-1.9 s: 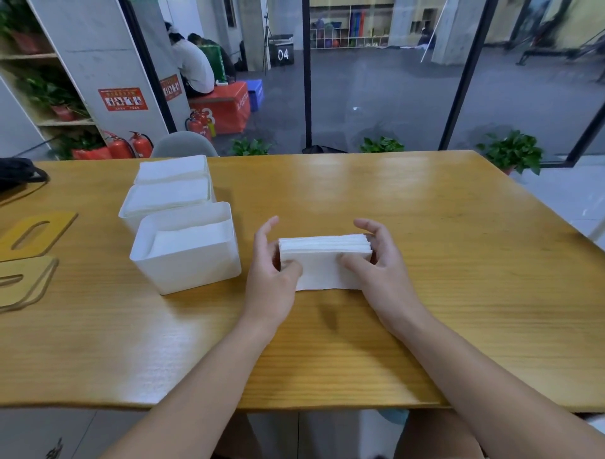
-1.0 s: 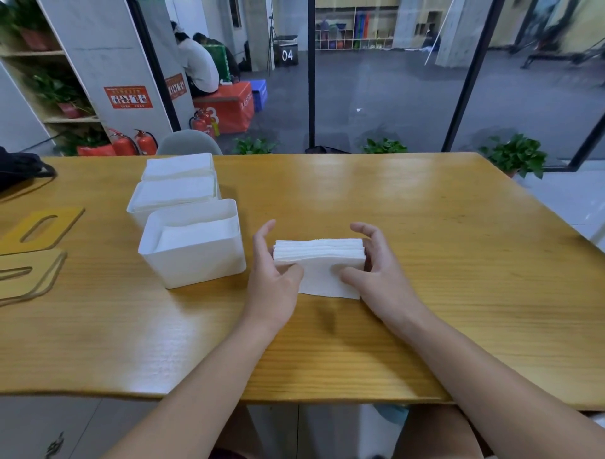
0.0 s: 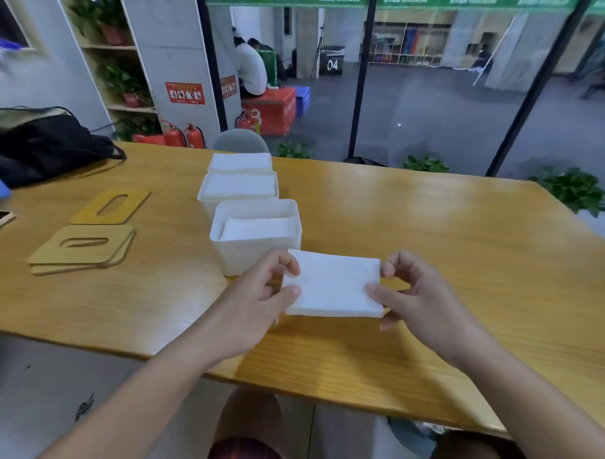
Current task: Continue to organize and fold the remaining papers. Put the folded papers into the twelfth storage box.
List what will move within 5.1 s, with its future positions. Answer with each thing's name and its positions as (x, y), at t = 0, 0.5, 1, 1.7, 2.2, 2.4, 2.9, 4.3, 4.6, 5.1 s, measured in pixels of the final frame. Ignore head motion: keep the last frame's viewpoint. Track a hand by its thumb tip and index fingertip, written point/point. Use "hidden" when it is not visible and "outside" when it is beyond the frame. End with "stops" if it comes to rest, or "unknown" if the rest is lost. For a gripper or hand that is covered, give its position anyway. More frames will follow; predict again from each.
stack of white folded papers: (333, 285) (255, 210) (260, 224) (261, 221) (261, 221) (261, 221) (261, 221) hidden hidden hidden
left hand: (298, 287)/(296, 271) (224, 199)/(229, 200) (233, 214)/(237, 222) (253, 204)/(256, 207) (380, 261)/(383, 252) (384, 249)/(382, 240) (379, 248)/(375, 236) outside outside outside
right hand: (372, 288)/(392, 285) (282, 201)/(285, 195) (281, 221)/(285, 211) (275, 214)/(283, 198) (388, 277)/(395, 248) (391, 262)/(396, 242) (386, 244)/(388, 236) outside outside outside

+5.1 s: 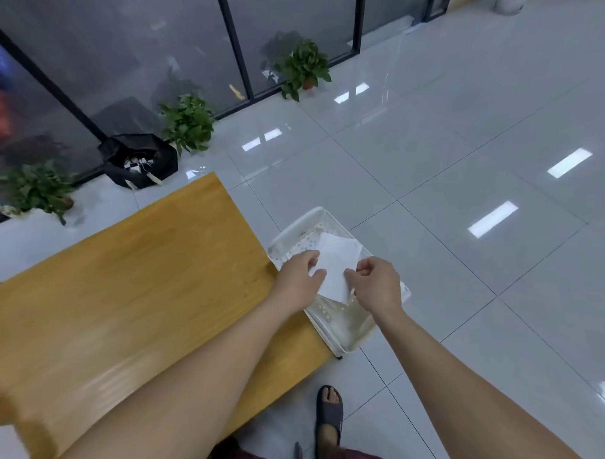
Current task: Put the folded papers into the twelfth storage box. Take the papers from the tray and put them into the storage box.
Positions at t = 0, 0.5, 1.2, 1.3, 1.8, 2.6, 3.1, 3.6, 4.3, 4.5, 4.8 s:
stack of white folded papers: (337, 266) (333, 259) (332, 262) (332, 263) (336, 265) (336, 247) (334, 259) (332, 249) (46, 376) outside outside
left hand: (320, 271)/(319, 267) (312, 245)/(315, 250) (316, 256)/(312, 250) (316, 255)/(315, 252) (327, 261)/(324, 255) (320, 258)/(318, 247) (314, 270)/(313, 239) (312, 252)/(315, 247) (53, 385)/(44, 364) outside outside
right hand: (349, 274)/(355, 275) (342, 259)/(348, 267) (343, 264)/(352, 267) (341, 265)/(350, 269) (341, 272)/(355, 257) (352, 254)/(353, 245) (353, 272)/(350, 248) (353, 256)/(347, 238) (112, 347)/(111, 334) (18, 414)/outside outside

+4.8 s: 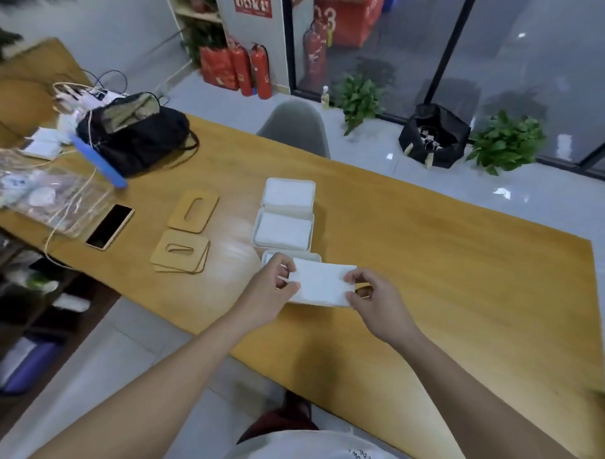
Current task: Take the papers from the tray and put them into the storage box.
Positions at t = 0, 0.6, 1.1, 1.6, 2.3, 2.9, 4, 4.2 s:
stack of white folded papers: (321, 283) (290, 275) (297, 274) (286, 275) stops
left hand: (298, 280)/(295, 271) (262, 267)/(272, 261) (283, 274)/(287, 257) (478, 314)/(465, 315) outside outside outside outside
right hand: (349, 292)/(345, 282) (309, 281)/(308, 271) (306, 280)/(304, 266) (483, 324)/(494, 315) outside outside outside outside

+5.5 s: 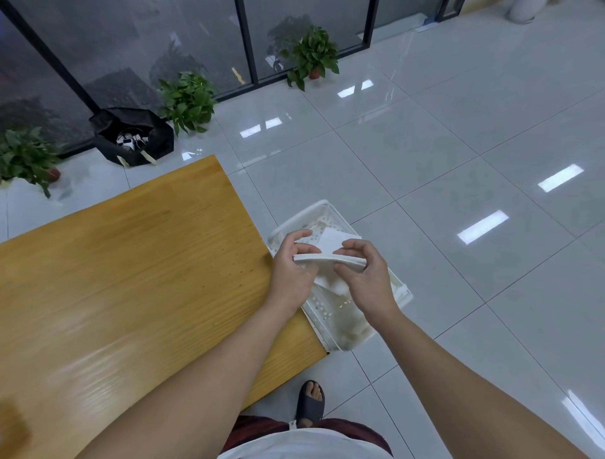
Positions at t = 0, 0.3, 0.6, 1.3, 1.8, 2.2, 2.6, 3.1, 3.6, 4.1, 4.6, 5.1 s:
stack of white folded papers: (330, 260) (332, 260) (331, 256) (293, 248) (139, 289) outside outside outside outside outside outside hidden
left hand: (311, 269)/(313, 234) (306, 269)/(309, 225) (304, 266)/(308, 226) (273, 247)/(251, 210) (93, 310)/(102, 294) outside outside outside outside outside (74, 304)/(83, 300) (296, 260)/(300, 257)
right hand: (338, 265)/(345, 245) (343, 270)/(345, 251) (342, 264)/(342, 256) (313, 251)/(309, 234) (158, 290)/(154, 274) outside outside outside outside outside (61, 305)/(58, 296) (328, 267)/(331, 262)

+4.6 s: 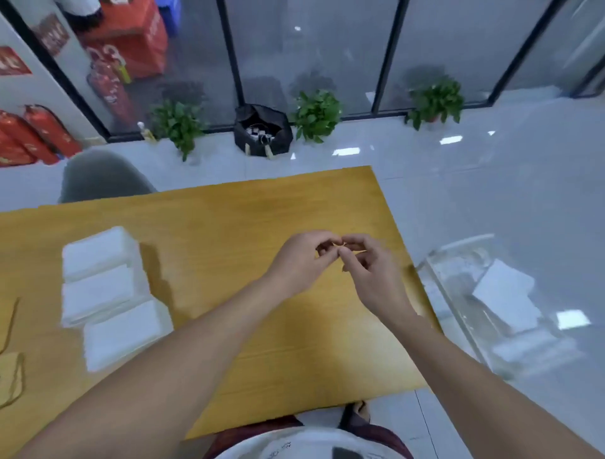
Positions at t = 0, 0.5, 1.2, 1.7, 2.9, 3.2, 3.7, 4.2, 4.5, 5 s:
stack of white folded papers: (506, 293) (506, 293) (516, 290) (542, 282) (550, 282) (533, 290) (529, 295) (513, 278) (477, 263) (315, 253)
left hand: (332, 250)/(335, 249) (501, 277)/(501, 276) (499, 290)/(492, 275) (528, 277)/(527, 271) (536, 281)/(540, 273) (514, 292)/(528, 277) (499, 290)/(516, 263) (476, 272)/(490, 235) (442, 262)/(457, 237) (298, 267)/(301, 244)
right hand: (337, 247)/(335, 239) (530, 294)/(529, 290) (524, 292)/(526, 307) (552, 287)/(549, 279) (563, 294)/(573, 286) (547, 306)/(555, 296) (545, 307)/(551, 299) (531, 281)/(550, 261) (500, 274)/(516, 248) (342, 256)/(339, 242)

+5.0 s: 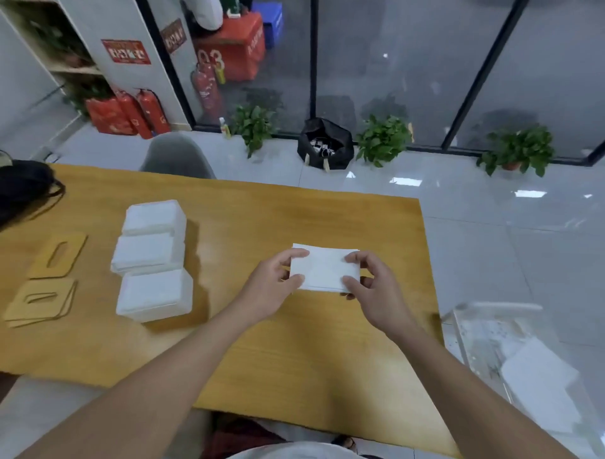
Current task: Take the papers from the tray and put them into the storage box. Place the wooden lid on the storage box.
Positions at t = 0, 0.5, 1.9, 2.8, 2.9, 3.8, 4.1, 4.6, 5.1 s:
stack of white folded papers: (324, 268) (160, 243) (152, 215) stops
wooden lid with slot: (40, 298) (40, 298) (40, 298) (40, 298) (40, 298) (51, 302) (48, 300) (76, 279) (138, 285)
left hand: (305, 277)/(313, 255) (141, 249)/(142, 233) (141, 219)/(140, 210) (48, 259)/(57, 258) (28, 273)/(38, 271) (2, 310)/outside outside (25, 303)/(19, 276) (98, 304)/(77, 277)
right hand: (350, 278)/(350, 263) (183, 245)/(180, 230) (157, 223)/(163, 211) (80, 266)/(90, 251) (57, 283)/(70, 266) (18, 309)/(55, 289) (14, 307)/(41, 291) (65, 274)/(60, 267) (138, 279)/(127, 275)

